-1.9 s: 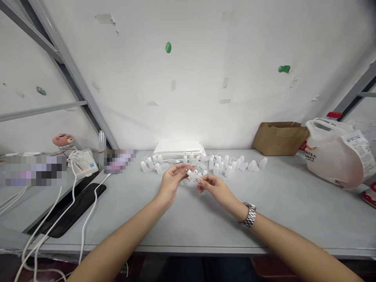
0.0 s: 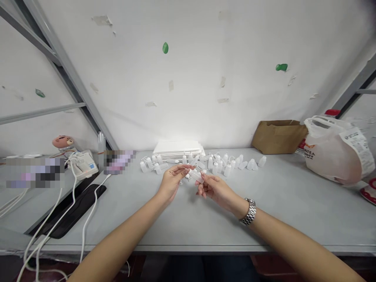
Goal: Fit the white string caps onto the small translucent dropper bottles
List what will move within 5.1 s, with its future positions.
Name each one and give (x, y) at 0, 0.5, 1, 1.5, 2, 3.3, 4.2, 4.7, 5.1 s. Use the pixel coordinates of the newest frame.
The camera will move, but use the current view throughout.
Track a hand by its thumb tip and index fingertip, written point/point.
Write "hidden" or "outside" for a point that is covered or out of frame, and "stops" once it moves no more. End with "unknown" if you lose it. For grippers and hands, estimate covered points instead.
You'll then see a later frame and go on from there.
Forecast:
small translucent dropper bottle: (196, 176) (196, 176) (197, 179) (196, 178) (195, 180) (194, 184) (196, 177) (195, 178) (194, 180)
left hand: (190, 169)/(190, 167) (188, 167)/(188, 166) (190, 171)/(190, 170) (189, 170)/(189, 169) (189, 170)/(188, 172) (192, 173)/(190, 177) (189, 169)/(189, 168) (188, 170)/(188, 170) (189, 169)/(187, 171)
right hand: (201, 172)/(196, 186) (198, 180)/(197, 173) (196, 185)/(194, 173) (197, 183)/(199, 179) (195, 187)/(191, 174) (199, 191)/(189, 182) (199, 175)/(197, 182) (197, 183)/(195, 170) (196, 187)/(194, 173)

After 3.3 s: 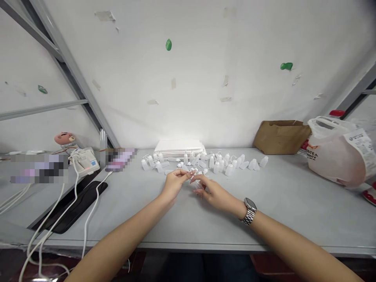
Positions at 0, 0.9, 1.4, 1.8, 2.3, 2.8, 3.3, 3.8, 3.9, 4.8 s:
small translucent dropper bottle: (196, 183) (198, 176) (196, 176) (195, 179) (195, 181) stops
left hand: (194, 172)/(191, 176) (191, 168)/(190, 167) (190, 168)/(189, 169) (191, 168)/(188, 169) (191, 168)/(188, 170) (193, 170)/(189, 172) (191, 169)/(188, 171) (192, 169)/(193, 171) (192, 169)/(193, 171) (193, 170)/(195, 175)
right hand: (200, 190)/(191, 181) (201, 174)/(198, 181) (198, 182)/(196, 169) (197, 186)/(195, 171) (195, 188)/(192, 176) (196, 188)/(193, 177) (196, 188)/(193, 175) (196, 188)/(191, 177) (196, 188)/(191, 177) (197, 189)/(193, 179)

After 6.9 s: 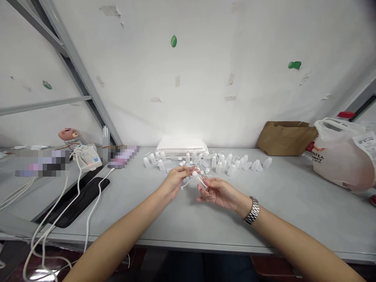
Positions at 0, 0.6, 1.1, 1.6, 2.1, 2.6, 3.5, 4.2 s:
small translucent dropper bottle: (200, 181) (206, 166) (208, 169) (209, 170) (207, 171) (207, 172) (205, 175) (206, 172)
white string cap: (194, 174) (201, 163) (200, 168) (201, 168) (199, 170) stops
left hand: (195, 169)/(194, 171) (197, 171)/(198, 169) (188, 164)/(189, 163) (190, 165)/(189, 164) (190, 164)/(190, 167) (191, 165)/(191, 166) (194, 170)/(193, 169) (192, 165)/(195, 173)
right hand: (203, 179)/(201, 188) (208, 168)/(207, 172) (209, 170)/(207, 167) (211, 172)/(208, 170) (210, 174)/(207, 171) (209, 173)/(206, 171) (206, 178)/(205, 175) (208, 172)/(205, 174)

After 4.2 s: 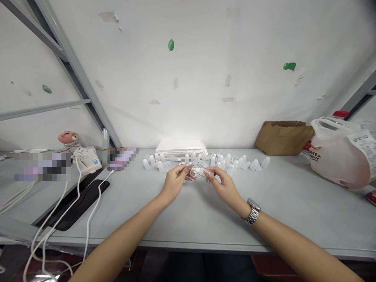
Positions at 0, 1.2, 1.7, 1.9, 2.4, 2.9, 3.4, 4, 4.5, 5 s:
small translucent dropper bottle: (204, 172) (217, 160) (216, 160) (216, 161) (220, 159) (244, 145) (247, 159) (245, 167) stops
white string cap: (197, 171) (216, 153) (214, 155) (215, 155) (218, 154) (244, 140) (246, 154) hidden hidden hidden
small translucent dropper bottle: hidden (174, 171) (176, 170) (170, 160) (166, 158) (170, 162) (169, 162) hidden hidden hidden
left hand: (191, 166)/(194, 173) (176, 174)/(177, 170) (173, 172)/(177, 169) (171, 164)/(171, 159) (170, 160)/(164, 146) (173, 164)/(173, 158) (174, 162)/(170, 153) (172, 157)/(168, 149) (181, 169)/(182, 166) (176, 173)/(179, 170)
right hand: (207, 172)/(204, 175) (217, 161)/(213, 163) (216, 163)/(212, 166) (216, 162)/(212, 166) (219, 160)/(215, 162) (239, 147)/(240, 150) (241, 160)/(251, 165) (242, 173)/(244, 166) (244, 171)/(247, 169) (206, 166)/(204, 167)

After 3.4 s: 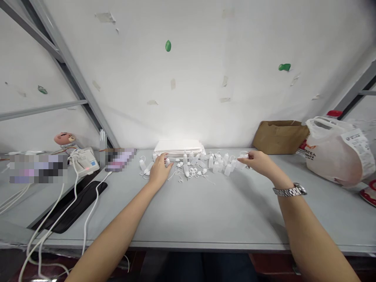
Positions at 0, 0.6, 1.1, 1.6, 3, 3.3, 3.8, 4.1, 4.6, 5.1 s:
small translucent dropper bottle: (243, 158) (242, 167) (239, 166) stops
small translucent dropper bottle: hidden hidden hidden (201, 159) (194, 172) stops
left hand: (172, 162)/(168, 153) (169, 157)/(166, 150) (179, 169)/(180, 166) (174, 173)/(177, 170) (188, 169)/(185, 170) (189, 169)/(187, 171) (188, 169)/(186, 169) (189, 168)/(188, 165) (193, 174)/(196, 169) (191, 168)/(193, 164)
right hand: (238, 159)/(248, 164) (239, 172)/(242, 166) (241, 170)/(245, 168) (204, 165)/(201, 167) (196, 176)/(194, 176) (195, 177)/(195, 177) (195, 178)/(195, 178) (196, 177)/(196, 179) (197, 175)/(195, 175) (196, 178)/(192, 177)

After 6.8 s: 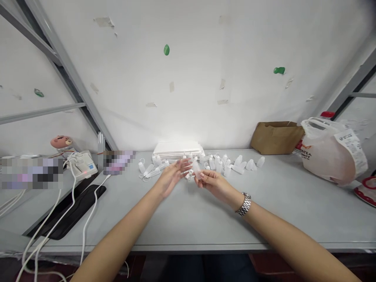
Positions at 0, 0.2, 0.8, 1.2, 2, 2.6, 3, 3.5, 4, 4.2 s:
small translucent dropper bottle: (197, 169) (202, 166) (199, 166) (198, 167) (197, 169) (194, 177) stops
left hand: (182, 161)/(190, 161) (182, 168)/(183, 166) (177, 172)/(183, 168) (179, 171)/(182, 170) (185, 165)/(185, 164) (190, 171)/(191, 168) stops
right hand: (200, 175)/(199, 182) (205, 170)/(201, 174) (202, 172)/(201, 176) (202, 173)/(200, 176) (199, 175)/(197, 178) (193, 183)/(194, 183) (198, 177)/(194, 183) (197, 177)/(197, 184) (193, 182)/(199, 182) (194, 184)/(200, 182)

